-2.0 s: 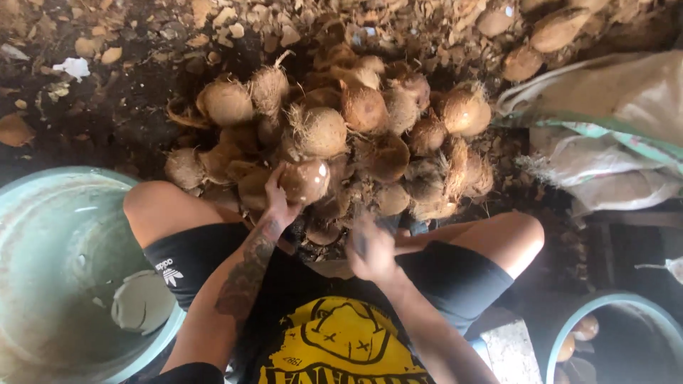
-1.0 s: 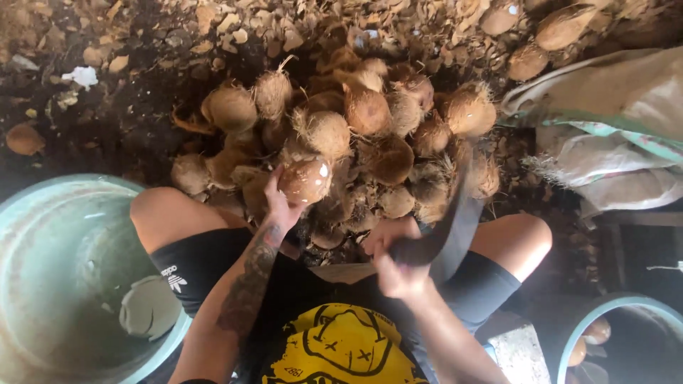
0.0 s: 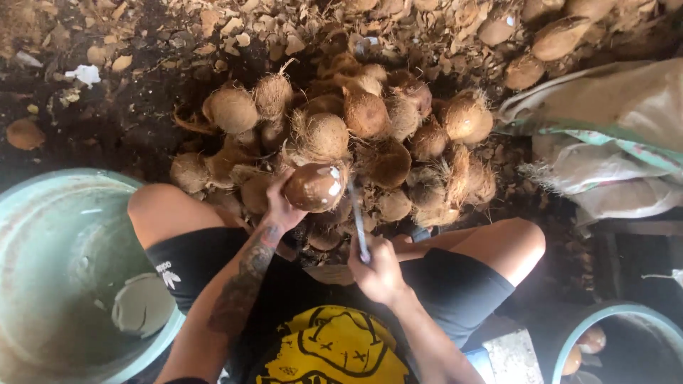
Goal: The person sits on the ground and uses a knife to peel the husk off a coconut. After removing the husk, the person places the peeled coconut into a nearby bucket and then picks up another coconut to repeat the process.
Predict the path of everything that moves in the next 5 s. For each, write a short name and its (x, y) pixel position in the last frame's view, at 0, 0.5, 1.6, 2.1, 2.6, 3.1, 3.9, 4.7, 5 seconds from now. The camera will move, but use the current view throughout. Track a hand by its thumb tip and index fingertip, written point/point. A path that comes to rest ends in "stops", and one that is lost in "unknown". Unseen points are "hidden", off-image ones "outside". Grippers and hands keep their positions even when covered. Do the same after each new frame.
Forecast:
curved dark knife: (359, 219) (346, 207) (384, 195) (345, 215) (491, 244) (342, 213) (344, 202) (342, 195) (360, 181)
left hand: (291, 163)/(305, 166) (289, 164)/(306, 165) (303, 168)/(313, 168) (293, 164)/(309, 169) (287, 162)/(305, 167) (281, 156)/(305, 164) (284, 155)/(299, 162) (312, 164)/(307, 148) (313, 172)/(307, 149)
right hand: (353, 251)/(355, 256) (348, 260)/(349, 264) (375, 243)/(373, 248) (345, 257)/(344, 259) (369, 275)/(363, 267) (335, 247)/(338, 250) (340, 239)/(341, 233) (337, 226)/(340, 209) (345, 222)/(345, 222)

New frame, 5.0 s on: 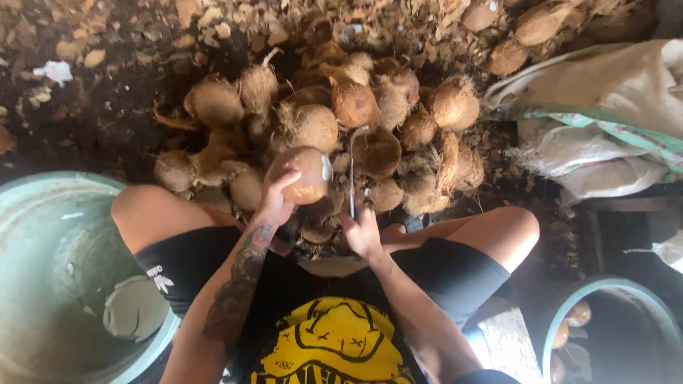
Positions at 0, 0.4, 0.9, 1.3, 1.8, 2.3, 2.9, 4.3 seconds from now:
peeled coconut with white spots: (301, 175) (305, 174) (314, 190) (315, 190) (315, 188) (314, 189) (314, 194) (293, 177)
curved dark knife: (352, 176) (361, 179) (337, 189) (329, 192) (332, 195) (360, 190) (345, 178) (413, 123)
left hand: (305, 168)/(297, 146) (309, 180)/(298, 141) (330, 209)/(314, 166) (328, 210)/(316, 169) (325, 212)/(314, 170) (322, 211)/(311, 166) (303, 164)/(324, 169) (266, 159)/(296, 163)
right hand: (339, 218)/(339, 218) (347, 216)/(347, 212) (339, 219)/(340, 215) (333, 225)/(333, 214) (339, 219)/(338, 216) (350, 205)/(349, 211) (340, 191)/(333, 219) (405, 157)/(411, 143)

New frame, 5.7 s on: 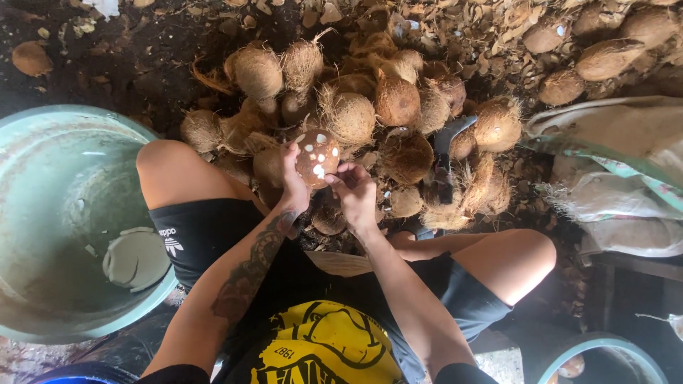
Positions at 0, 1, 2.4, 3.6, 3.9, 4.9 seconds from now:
peeled coconut with white spots: (316, 157) (312, 156) (173, 215) (165, 201) stops
small round brown coconut: (201, 130) (201, 130) (201, 130) (201, 130) (219, 141) (224, 72)
brown coconut with pale tuft: (269, 166) (269, 166) (269, 166) (269, 166) (269, 166) (304, 155)
left hand: (294, 143)/(298, 149) (291, 144)/(294, 146) (159, 280)/(151, 277) (182, 103)/(183, 94) (213, 118)/(217, 113) (231, 103)/(222, 56)
right hand: (326, 177)/(338, 172) (327, 176)/(336, 166) (188, 229)/(161, 202) (289, 11)/(292, 20) (423, 145)/(426, 149) (290, 172)/(320, 139)

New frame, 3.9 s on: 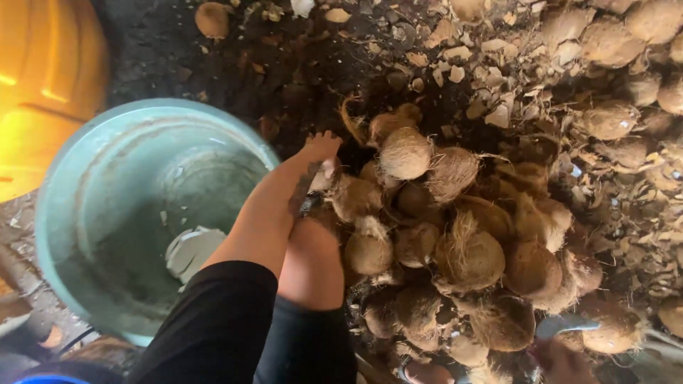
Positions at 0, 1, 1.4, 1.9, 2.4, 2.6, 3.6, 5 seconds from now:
small round brown coconut: (323, 171) (392, 159) (410, 209) stops
brown coconut with pale tuft: (368, 251) (415, 277) (565, 340) (571, 324) (565, 331) (565, 331) (551, 310) (579, 345)
large hairy coconut: (355, 197) (355, 197) (355, 197) (355, 197) (355, 197) (355, 197) (355, 197) (364, 225)
dark brown husked coconut: (341, 245) (341, 245) (341, 245) (341, 245) (335, 233) (332, 236) (385, 309) (373, 305)
left hand: (331, 150)/(337, 145) (374, 188)/(393, 139) (394, 218)/(417, 185) (344, 193)/(325, 167) (340, 227)/(309, 192) (339, 221)/(305, 189) (380, 296)/(370, 239) (386, 233)/(349, 193)
right hand: (534, 327)/(533, 328) (393, 294)/(438, 269) (549, 325)/(594, 333) (583, 331)/(593, 332) (590, 351)/(597, 346) (590, 347)/(592, 344) (547, 340)/(563, 332) (515, 329)/(568, 357)

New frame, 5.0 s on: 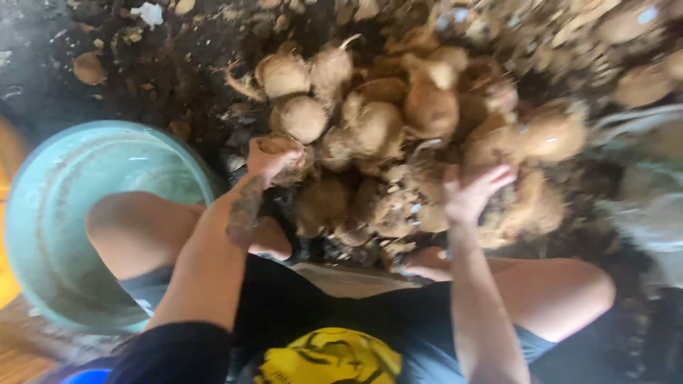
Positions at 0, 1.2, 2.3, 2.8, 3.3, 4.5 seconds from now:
large hairy coconut: (284, 159) (394, 181) (342, 181) (331, 152) (324, 133) (322, 150)
left hand: (303, 154)/(262, 142) (393, 200)/(397, 139) (335, 172)/(344, 146) (331, 138)/(335, 138) (297, 111)/(317, 107) (301, 126)/(323, 131)
right hand: (451, 172)/(502, 169) (412, 174)/(414, 163) (381, 156)/(374, 149) (464, 205)/(498, 192) (466, 209)/(487, 203) (380, 268)/(377, 283)

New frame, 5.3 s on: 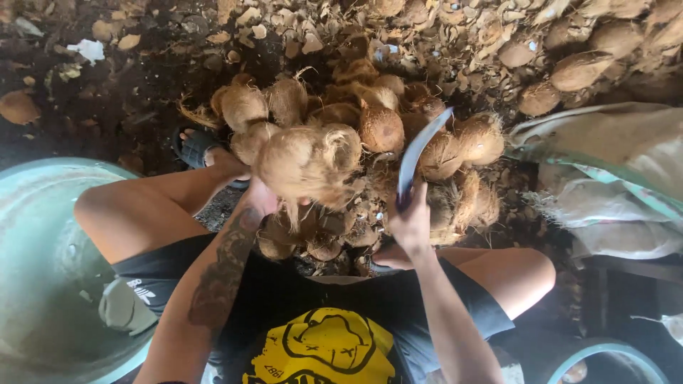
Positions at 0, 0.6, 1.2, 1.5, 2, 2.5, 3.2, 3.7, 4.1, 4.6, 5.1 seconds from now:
large hairy coconut: (298, 164) (315, 189) (330, 205) (327, 193) (331, 211) (349, 230) (332, 200) (309, 201) (311, 183) (334, 193) (331, 212)
left hand: (268, 134)/(298, 139) (294, 158)/(313, 164) (339, 178)/(350, 183) (341, 180)/(352, 181) (369, 209)/(378, 201) (366, 228)/(376, 211) (331, 194)/(351, 178) (310, 197)/(334, 183) (298, 167)/(315, 152) (341, 157)/(341, 177) (335, 176)/(340, 189)
right hand: (389, 198)/(402, 187) (398, 180)/(410, 170) (409, 162)/(372, 182) (349, 159)/(333, 159) (422, 156)/(398, 190) (433, 151)/(406, 183) (440, 200)/(438, 174) (438, 195)/(434, 172) (518, 170)/(530, 159) (430, 182)/(429, 168) (411, 171)/(381, 206)

